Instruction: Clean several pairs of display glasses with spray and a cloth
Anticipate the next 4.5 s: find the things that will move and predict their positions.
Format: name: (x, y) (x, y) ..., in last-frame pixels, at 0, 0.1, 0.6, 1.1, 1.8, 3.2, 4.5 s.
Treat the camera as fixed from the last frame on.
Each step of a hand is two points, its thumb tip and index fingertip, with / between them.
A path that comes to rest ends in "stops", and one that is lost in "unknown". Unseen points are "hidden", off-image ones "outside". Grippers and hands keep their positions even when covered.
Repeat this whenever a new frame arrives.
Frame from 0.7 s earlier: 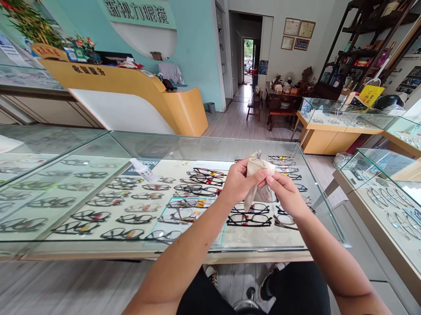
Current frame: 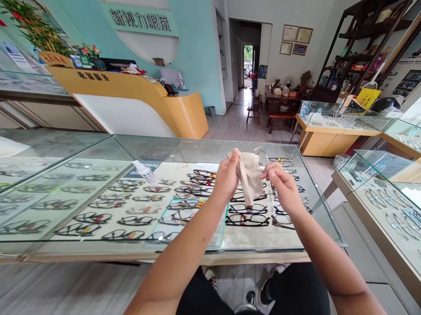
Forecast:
beige cleaning cloth: (249, 176) (241, 171) (245, 145) (225, 124) (219, 124) (224, 117) (226, 118)
clear-framed glasses with yellow tag: (262, 162) (271, 156) (277, 137) (285, 110) (279, 106) stops
left hand: (238, 147)/(243, 163) (235, 142)/(241, 154) (276, 163)/(257, 119) (277, 121)/(247, 75) (263, 121)/(241, 83) (262, 113)/(251, 90) (269, 115)/(251, 91)
right hand: (270, 170)/(262, 182) (277, 165)/(267, 175) (288, 141)/(283, 163) (304, 133)/(326, 95) (304, 127)/(322, 99) (309, 120)/(311, 103) (309, 123)/(308, 108)

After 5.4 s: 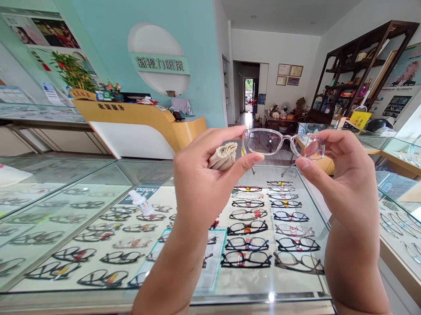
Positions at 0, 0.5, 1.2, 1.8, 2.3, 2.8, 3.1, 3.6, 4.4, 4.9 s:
beige cleaning cloth: (223, 157) (221, 156) (217, 151) (224, 152) (228, 153) (232, 163) (233, 165) (234, 165) (230, 153) (235, 158)
clear-framed glasses with yellow tag: (284, 144) (287, 144) (281, 139) (280, 136) (273, 136) (274, 138) (274, 139) (275, 139) (269, 131) (278, 137)
left hand: (264, 152)/(252, 131) (268, 156)/(251, 132) (258, 148)/(243, 133) (258, 149)/(241, 118) (266, 146)/(235, 117) (272, 155)/(236, 121) (274, 158)/(233, 125) (276, 155)/(232, 125) (266, 150)/(229, 115) (277, 158)/(234, 117)
right hand: (294, 158)/(309, 139) (294, 159)/(314, 135) (305, 155)/(316, 133) (303, 158)/(319, 123) (297, 158)/(311, 124) (294, 157)/(306, 124) (291, 159)/(304, 121) (289, 160)/(302, 122) (309, 155)/(317, 123) (329, 142)/(323, 132)

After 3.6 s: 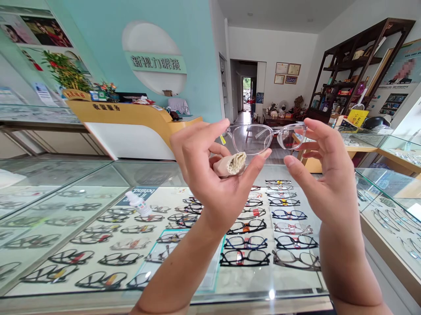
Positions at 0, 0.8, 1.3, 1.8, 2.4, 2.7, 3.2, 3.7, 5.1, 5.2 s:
beige cleaning cloth: (230, 164) (226, 152) (231, 157) (239, 160) (237, 164) (238, 162) (239, 159) (238, 173) (238, 173) (242, 171)
clear-framed glasses with yellow tag: (271, 137) (266, 129) (274, 135) (284, 141) (280, 143) (280, 142) (281, 140) (264, 109) (297, 125) (303, 134)
left hand: (273, 153)/(228, 124) (263, 149)/(225, 114) (273, 156)/(230, 116) (278, 158)/(241, 121) (278, 156)/(245, 126) (276, 154)/(242, 125) (277, 153)/(244, 119) (244, 127)/(237, 121) (270, 157)/(262, 151) (274, 157)/(267, 147)
right hand: (286, 159)/(298, 121) (306, 153)/(313, 121) (325, 140)/(319, 130) (332, 137)/(326, 134) (322, 136)/(314, 143) (322, 136)/(314, 144) (330, 139)/(322, 142) (282, 152)/(283, 171) (284, 163)/(291, 170) (283, 162)/(291, 169)

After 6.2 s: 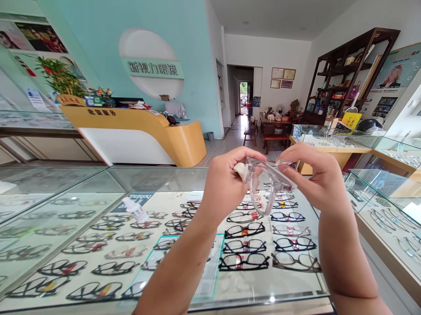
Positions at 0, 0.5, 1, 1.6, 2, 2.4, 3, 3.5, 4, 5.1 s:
beige cleaning cloth: (240, 171) (241, 174) (237, 173) (246, 175) (240, 174) (228, 167) (225, 177) (222, 176) (219, 176) (253, 220)
clear-framed glasses with yellow tag: (268, 184) (273, 189) (268, 193) (274, 187) (280, 187) (266, 164) (278, 156) (276, 157) (272, 161) (281, 187)
left hand: (268, 164)/(265, 164) (274, 166)/(264, 164) (273, 162)/(262, 162) (283, 167)/(269, 167) (260, 161)/(260, 160) (234, 157)/(240, 154) (267, 175)/(257, 141) (265, 169)/(255, 150) (262, 177)/(254, 146) (276, 157)/(260, 181)
right hand: (280, 163)/(280, 172) (279, 172)/(274, 174) (271, 164)/(273, 172) (280, 169)/(282, 178) (292, 151)/(290, 152) (302, 153)/(296, 171) (319, 137)/(304, 154) (318, 138)/(310, 168) (313, 145)/(306, 167) (281, 179)/(269, 168)

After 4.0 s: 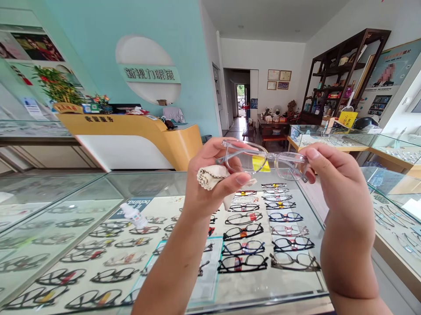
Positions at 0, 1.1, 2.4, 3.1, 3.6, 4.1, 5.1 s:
beige cleaning cloth: (212, 179) (247, 220) (144, 238) (150, 240) (146, 237) (123, 270) (123, 270)
clear-framed glasses with yellow tag: (265, 163) (274, 188) (213, 189) (212, 197) (203, 204) stops
left hand: (254, 178)/(246, 148) (269, 158)/(255, 183) (151, 227)/(148, 225) (159, 217)/(157, 215) (148, 216)/(148, 217) (147, 303)/(148, 303) unknown
right hand: (304, 146)/(299, 167) (274, 180)/(262, 170) (215, 189)/(218, 189) (212, 198)/(215, 191) (206, 230)/(208, 231) (307, 245)/(303, 248) (319, 235)/(316, 233)

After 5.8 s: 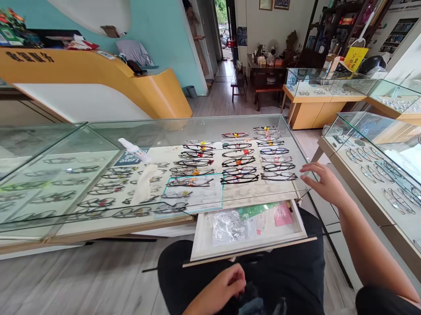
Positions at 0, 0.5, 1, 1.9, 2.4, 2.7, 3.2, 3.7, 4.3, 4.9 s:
grey-brown framed glasses: (279, 177) (277, 175) (273, 197) (280, 176) stops
left hand: (244, 279)/(237, 279) (216, 234)/(211, 235) (215, 236)/(212, 222) (214, 230)/(197, 207) (215, 230)/(199, 207) (215, 229)/(199, 207) stops
right hand: (300, 174)/(297, 173) (279, 171)/(279, 175) (279, 195)/(277, 199) (278, 181)/(278, 174) (277, 181)/(276, 175) (277, 180)/(277, 175) (274, 172)/(275, 167) (273, 175)/(273, 169) (275, 175)/(275, 169) (265, 186)/(264, 183)

